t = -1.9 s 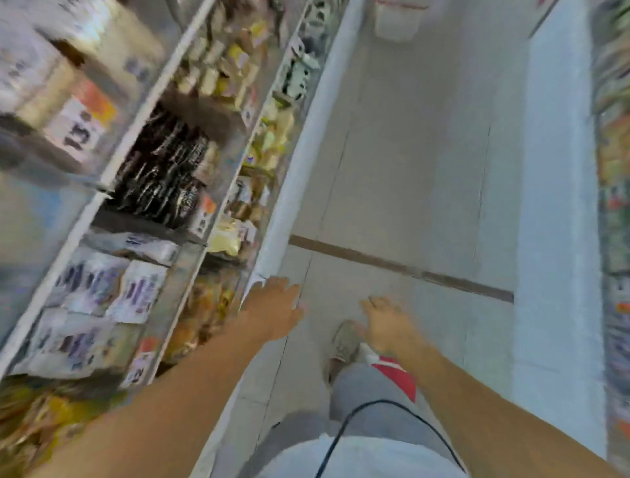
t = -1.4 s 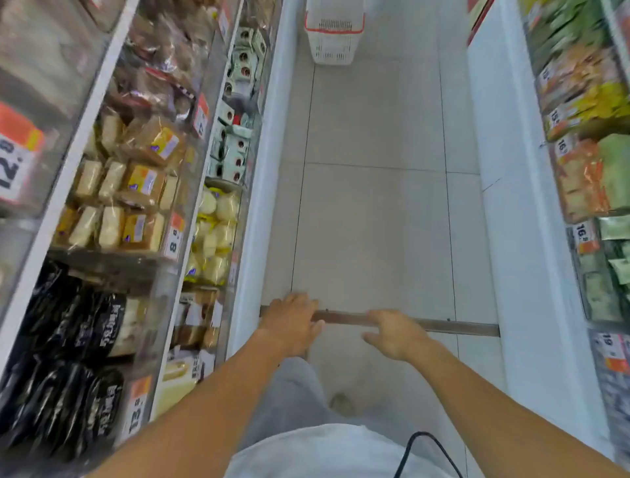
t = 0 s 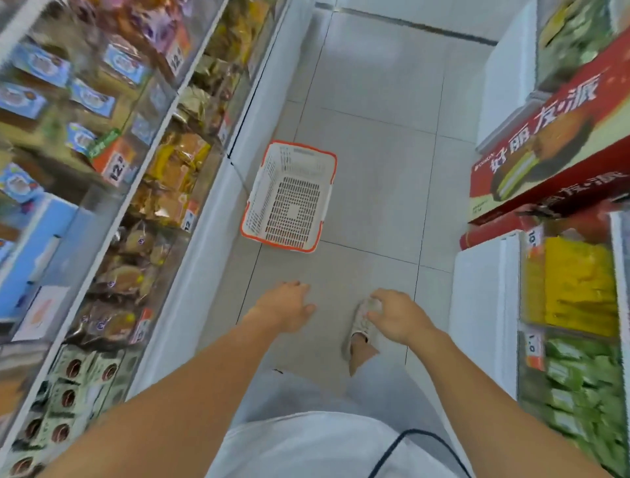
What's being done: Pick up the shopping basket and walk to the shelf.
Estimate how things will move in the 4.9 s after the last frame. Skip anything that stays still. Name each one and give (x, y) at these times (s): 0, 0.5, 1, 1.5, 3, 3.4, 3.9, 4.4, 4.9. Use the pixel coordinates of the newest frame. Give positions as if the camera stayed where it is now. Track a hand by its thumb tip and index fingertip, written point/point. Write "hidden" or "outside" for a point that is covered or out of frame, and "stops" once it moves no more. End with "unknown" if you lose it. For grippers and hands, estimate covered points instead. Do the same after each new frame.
white shopping basket with orange handles: (290, 197) (290, 197) (290, 197) (304, 192) outside outside hidden hidden outside
left hand: (314, 303)/(307, 287) (304, 187)/(294, 190) (289, 214)/(265, 222) (297, 241)/(295, 248) outside unknown
right hand: (368, 312)/(372, 294) (349, 177)/(348, 173) (309, 152)/(297, 137) (298, 130)/(298, 128) outside outside unknown

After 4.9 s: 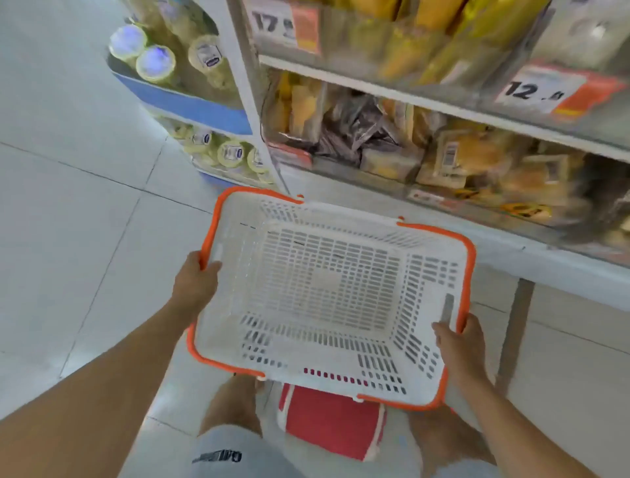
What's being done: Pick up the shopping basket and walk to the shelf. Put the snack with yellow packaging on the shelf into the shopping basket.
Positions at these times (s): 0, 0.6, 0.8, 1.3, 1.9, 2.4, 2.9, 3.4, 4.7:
white shopping basket with orange handles: (328, 293) (359, 272) (369, 270) (386, 254) (366, 284) (400, 299) (422, 279) stops
clear plastic snack bin with 13.8 price tag: (497, 182) (497, 182) (497, 182) (497, 182) (497, 182) (497, 182) (497, 183) (487, 192) (482, 247)
clear dried mango packet with pale yellow edge: hidden hidden (528, 181) (528, 181) (528, 181) (528, 181) (528, 181) (528, 181) (488, 263)
left hand: (215, 263)/(212, 261) (304, 241)/(297, 238) (317, 242)/(307, 224) (406, 220)/(404, 224) (314, 220)/(291, 204) (356, 232)/(344, 226) (414, 198)/(433, 187) (438, 201)/(444, 197) (466, 239)/(454, 239)
right hand: (434, 331)/(446, 327) (428, 291)/(437, 292) (436, 279)/(458, 274) (410, 221)/(416, 229) (452, 267)/(472, 257) (486, 284)/(495, 291) (499, 219)/(504, 219) (503, 222)/(510, 224) (509, 263)/(511, 253)

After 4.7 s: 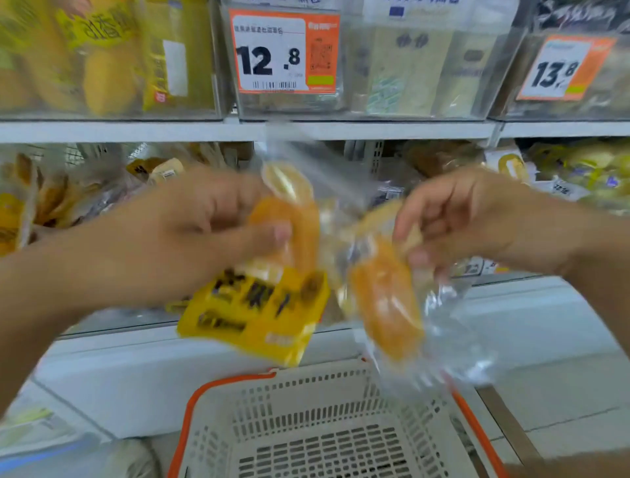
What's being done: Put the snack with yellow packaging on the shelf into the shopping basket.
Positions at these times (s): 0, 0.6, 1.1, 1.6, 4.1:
clear dried mango packet with pale yellow edge: (392, 301) (346, 450) (346, 450) (346, 450) hidden
yellow dried mango packet: hidden (302, 228) (341, 194) hidden hidden
yellow dried mango packets: hidden (397, 267) (413, 312) hidden (362, 411)
left hand: (303, 225)/(292, 247) (335, 276)/(313, 256) (299, 192)/(293, 200) (338, 299)/(336, 306) (337, 284)/(321, 211)
right hand: (411, 266)/(398, 244) (397, 256)/(404, 249) (417, 279)/(422, 281) (400, 276)/(392, 243) (383, 217)/(398, 214)

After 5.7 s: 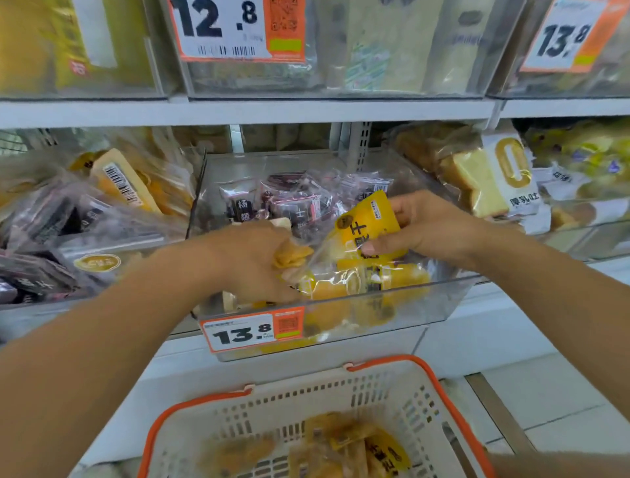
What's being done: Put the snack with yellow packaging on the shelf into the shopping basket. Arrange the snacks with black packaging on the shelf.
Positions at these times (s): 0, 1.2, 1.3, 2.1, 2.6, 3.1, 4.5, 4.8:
clear dried mango packet with barcode: (330, 296) (330, 296) (330, 296) (301, 354) hidden hidden hidden hidden
clear dried mango packet with pale yellow edge: hidden (246, 252) (246, 252) (246, 252) (252, 263) (313, 257) hidden hidden
left hand: (311, 303)/(291, 267) (268, 311)/(261, 305) (266, 274)/(260, 243) (244, 337)/(239, 324) (230, 309)/(217, 274) (236, 307)/(222, 275) (263, 258)/(224, 257) (277, 276)/(223, 274)
right hand: (366, 256)/(358, 234) (359, 282)/(344, 276) (323, 240)/(319, 234) (352, 324)/(371, 331) (265, 299)/(231, 221) (340, 226)/(366, 227) (246, 249)/(266, 250) (312, 269)/(317, 273)

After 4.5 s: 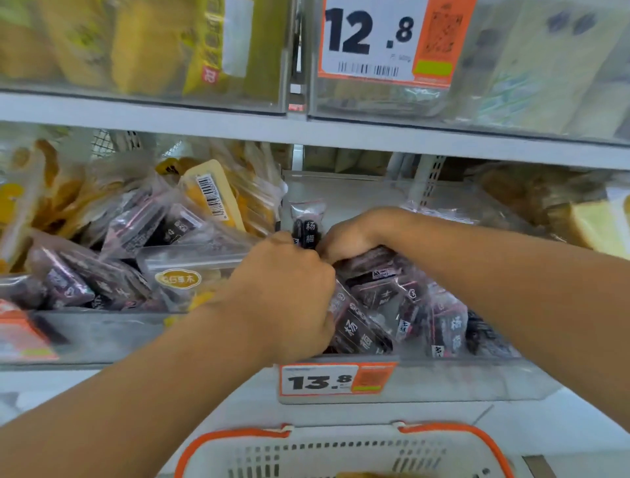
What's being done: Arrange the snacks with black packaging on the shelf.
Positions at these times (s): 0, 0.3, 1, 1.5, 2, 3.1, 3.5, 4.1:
black dried bayberry packet: (307, 227) (307, 227) (307, 227) (307, 227) (312, 232) (308, 230) (316, 226) (328, 244)
black dried bayberry packet: (354, 323) (354, 323) (354, 323) (354, 323) (354, 323) (354, 323) (368, 317) (397, 298)
left hand: (347, 297)/(307, 291) (364, 322)/(301, 308) (357, 312)/(317, 289) (367, 331)/(337, 297) (348, 318)/(323, 304) (323, 319)/(294, 289) (340, 305)/(322, 266) (305, 204)/(322, 209)
right hand: (312, 277)/(329, 279) (386, 313)/(388, 316) (384, 259)/(391, 238) (379, 238)/(359, 228) (302, 221)/(316, 156) (309, 250)/(315, 203) (357, 322)/(382, 279) (350, 294)/(373, 273)

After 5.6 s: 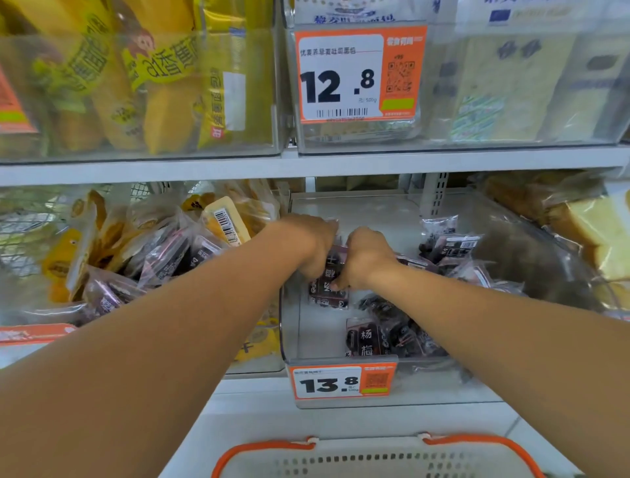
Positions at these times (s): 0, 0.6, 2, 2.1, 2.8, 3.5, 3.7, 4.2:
black dried bayberry packet: hidden (404, 270) (335, 286) (334, 288) (329, 286) hidden hidden hidden
black dried bayberry packet: hidden hidden hidden hidden (371, 301) (343, 302) (353, 307) (342, 310)
left hand: (315, 275)/(329, 233) (327, 270)/(315, 233) (307, 251)/(330, 239) (321, 287)/(336, 249) (320, 272)/(325, 239) (318, 280)/(338, 258) (330, 292)/(340, 274) (320, 267)/(339, 268)
right hand: (329, 288)/(349, 267) (384, 275)/(410, 264) (346, 255)/(342, 251) (338, 260)/(334, 258) (362, 324)/(377, 289) (346, 254)/(345, 259) (331, 263)/(327, 276) (347, 298)/(348, 287)

